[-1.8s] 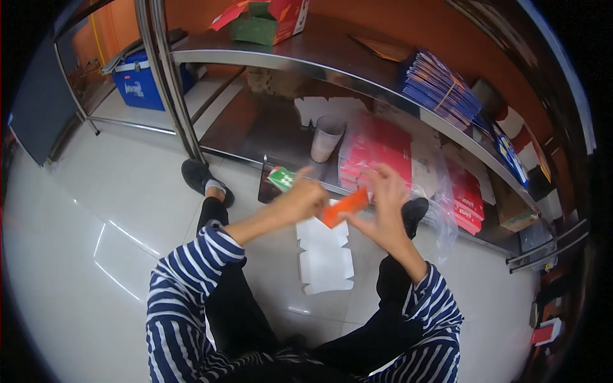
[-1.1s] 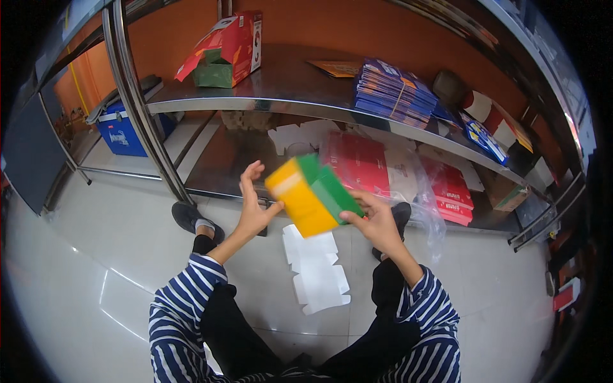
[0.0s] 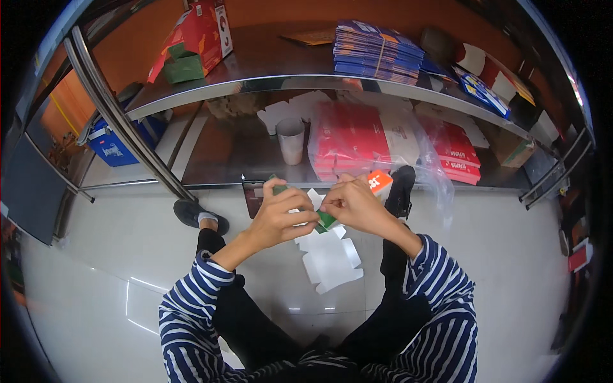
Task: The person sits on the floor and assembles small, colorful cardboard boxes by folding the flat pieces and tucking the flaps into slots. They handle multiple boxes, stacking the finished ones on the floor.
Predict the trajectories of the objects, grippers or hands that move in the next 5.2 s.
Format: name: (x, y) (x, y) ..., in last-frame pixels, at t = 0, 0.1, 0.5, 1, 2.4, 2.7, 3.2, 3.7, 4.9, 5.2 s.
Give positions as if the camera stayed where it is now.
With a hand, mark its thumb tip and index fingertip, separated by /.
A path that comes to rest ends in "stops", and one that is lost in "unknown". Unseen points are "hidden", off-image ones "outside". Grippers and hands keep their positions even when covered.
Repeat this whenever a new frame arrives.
colorful cardboard clamshell box: (328, 206) (327, 208) (326, 205) (316, 235) (336, 203) (323, 205) (287, 192) (311, 204) (317, 164) (319, 190)
left hand: (312, 224)/(313, 221) (312, 225)/(312, 222) (313, 228)/(308, 227) (316, 228)/(310, 224) (313, 235)/(310, 229) (301, 228)/(291, 211) (263, 176)/(262, 174) (292, 180)/(289, 169) (306, 210)/(311, 196) (304, 219)/(306, 191)
right hand: (327, 210)/(326, 209) (324, 214)/(325, 212) (323, 215)/(327, 216) (337, 217)/(329, 216) (324, 231)/(321, 226) (298, 232)/(306, 221) (316, 201)/(314, 193) (316, 195)/(313, 173) (321, 205)/(318, 196) (317, 210)/(321, 204)

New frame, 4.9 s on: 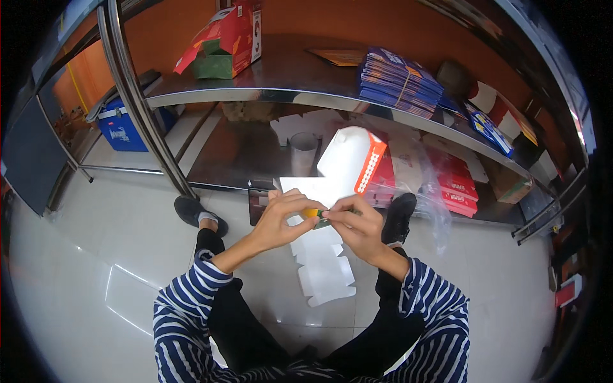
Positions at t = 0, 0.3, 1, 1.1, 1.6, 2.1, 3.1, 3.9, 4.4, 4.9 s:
colorful cardboard clamshell box: (332, 182) (329, 206) (312, 212) (314, 213) (309, 196) (308, 175) (309, 170) (316, 168) (320, 164) (315, 160)
left hand: (315, 224)/(322, 211) (312, 232)/(317, 206) (318, 225)/(318, 190) (321, 222)/(320, 192) (318, 213)/(315, 201) (312, 216)/(314, 211) (308, 212)/(314, 206) (308, 214)/(315, 208) (310, 209)/(314, 205) (307, 208)/(312, 203)
right hand: (331, 220)/(330, 212) (325, 225)/(329, 220) (336, 205)/(336, 192) (335, 201)/(335, 193) (335, 193)/(334, 191) (327, 212)/(323, 201) (333, 208)/(326, 197) (326, 213)/(320, 203) (325, 210)/(323, 201) (324, 213)/(316, 187)

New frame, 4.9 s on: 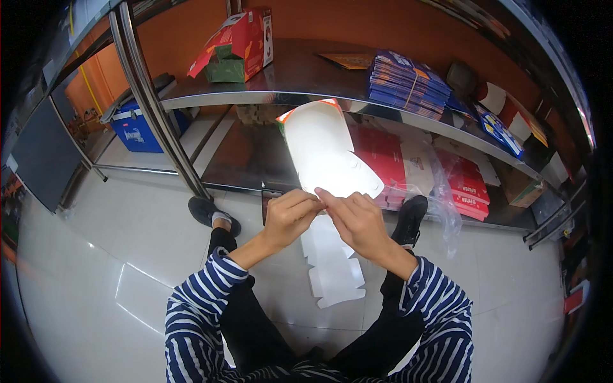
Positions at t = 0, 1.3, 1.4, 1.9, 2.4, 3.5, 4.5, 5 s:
colorful cardboard clamshell box: (326, 161) (329, 186) (328, 178) (335, 206) (334, 236) (335, 243) (344, 220) (351, 219)
left hand: (318, 208)/(323, 202) (317, 210)/(327, 201) (317, 209)/(326, 200) (323, 205)/(326, 198) (326, 211)/(334, 206) (321, 226)/(327, 221) (329, 239)/(329, 237) (324, 273)/(328, 268)
right hand: (335, 213)/(326, 187) (337, 212)/(334, 183) (337, 213)/(332, 184) (340, 205)/(339, 186) (338, 215)/(332, 211) (330, 234)/(328, 220) (372, 189)/(372, 181) (374, 186)/(367, 174)

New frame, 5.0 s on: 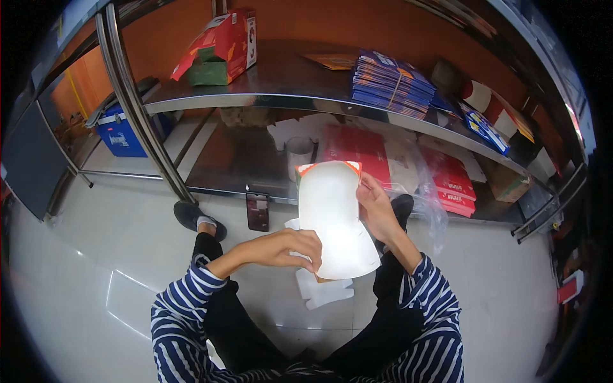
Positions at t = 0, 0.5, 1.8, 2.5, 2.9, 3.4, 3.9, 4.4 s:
colorful cardboard clamshell box: (335, 220) (323, 234) (210, 356) (188, 334) (206, 332) (192, 335) (191, 337) (205, 338)
stack of nested folded boxes: hidden hidden (184, 312) (183, 308) (185, 307) (179, 312) (191, 318) (195, 319)
left hand: (311, 274)/(314, 270) (314, 206)/(310, 197) (187, 314)/(168, 297) (180, 304)/(176, 300) (185, 312)/(179, 305) (240, 343)/(223, 331) (238, 346)/(225, 331) (232, 347)/(221, 332)
right hand: (357, 187)/(351, 174) (338, 201)/(341, 190) (227, 342)/(231, 337) (196, 317)/(187, 318) (212, 315)/(209, 315) (199, 324)/(193, 317) (185, 328)/(181, 325) (281, 275)/(289, 258)

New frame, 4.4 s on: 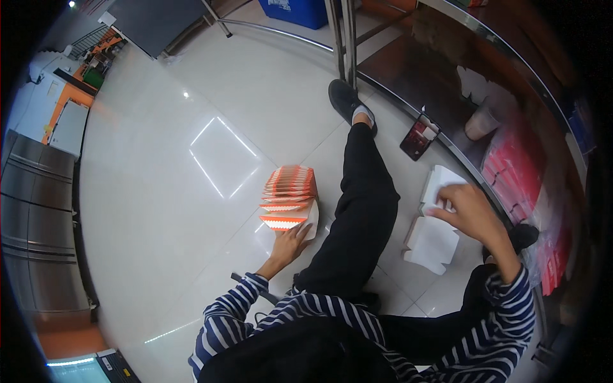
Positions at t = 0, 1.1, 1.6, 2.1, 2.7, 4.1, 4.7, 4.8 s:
stack of nested folded boxes: (290, 199) (287, 200) (295, 195) (297, 201) (296, 200) (298, 219) (292, 229) (293, 229)
left hand: (306, 245)/(308, 226) (308, 253)/(303, 218) (294, 212)/(296, 180) (292, 191)/(295, 181) (296, 196)/(293, 170) (293, 206)/(291, 194) (294, 233)/(298, 216) (294, 233)/(298, 217)
right hand: (428, 218)/(441, 207) (432, 259)/(434, 254) (430, 254)/(431, 250) (432, 258)/(434, 254) (349, 234)/(349, 214) (314, 222)/(314, 203) stops

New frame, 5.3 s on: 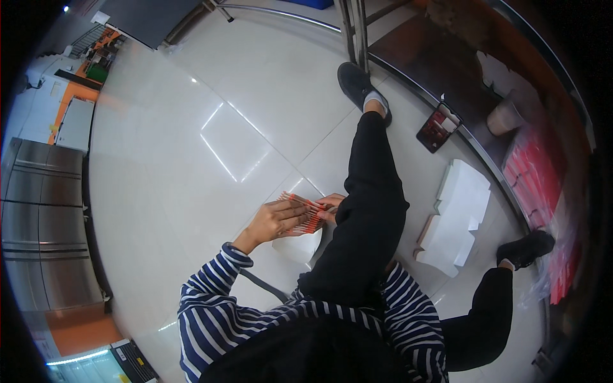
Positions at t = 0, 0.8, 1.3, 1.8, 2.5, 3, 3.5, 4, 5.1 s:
stack of nested folded boxes: (302, 224) (300, 224) (300, 224) (299, 223) (299, 222) (301, 213) (293, 190) (291, 204) (291, 204)
flat cardboard box blank: (454, 217) (454, 217) (454, 217) (454, 217) (454, 217) (454, 217) (454, 217) (456, 218) (507, 229)
left hand: (301, 233)/(306, 217) (300, 232)/(308, 215) (300, 233)/(310, 215) (300, 233)/(306, 219) (303, 233)/(305, 222) (289, 202)/(297, 193) (290, 196)/(290, 164) (316, 207)/(312, 149) outside/(336, 376)
right hand: (331, 219)/(333, 203) (331, 220)/(333, 207) (331, 221)/(333, 210) (330, 221)/(333, 212) (333, 221)/(335, 215) (353, 206)/(357, 202) (415, 230)/(429, 229) (423, 226)/(427, 228) (533, 237)/(532, 223)

